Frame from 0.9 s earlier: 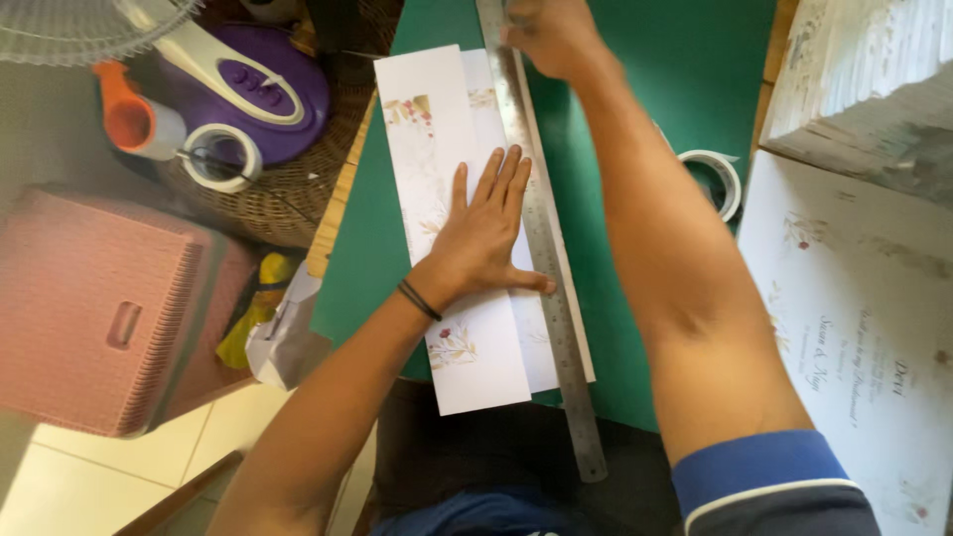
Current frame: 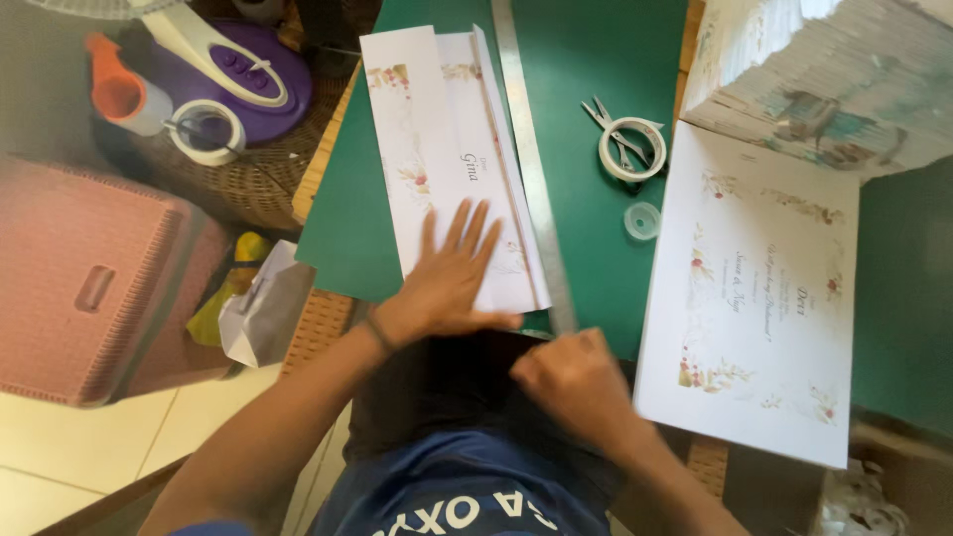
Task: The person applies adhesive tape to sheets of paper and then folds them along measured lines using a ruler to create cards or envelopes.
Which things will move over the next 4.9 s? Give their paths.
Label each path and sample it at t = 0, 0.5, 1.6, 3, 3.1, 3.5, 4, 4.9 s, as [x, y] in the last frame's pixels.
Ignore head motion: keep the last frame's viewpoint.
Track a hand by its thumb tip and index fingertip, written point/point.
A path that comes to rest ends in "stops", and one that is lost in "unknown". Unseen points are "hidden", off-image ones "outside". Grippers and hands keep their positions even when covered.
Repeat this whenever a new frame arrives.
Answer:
steel ruler: [530, 167] [550, 209] stops
folded floral card printed 'Gina': [453, 176] [644, 230] hidden hidden hidden hidden hidden hidden
floral sheet printed 'Devi': [756, 290] [756, 290] [756, 290] [756, 290] [756, 290] [756, 290] [756, 290] [720, 263]
left hand: [515, 317]/[499, 218] [506, 419]/[510, 406] [470, 411]/[468, 405] [513, 272]/[510, 261] stops
right hand: [516, 383]/[524, 379] [651, 416]/[624, 448] [643, 394]/[627, 365] [643, 396]/[628, 367] [641, 393]/[631, 367] [632, 398]/[630, 370] [621, 402]/[621, 373] [647, 390]/[658, 360]

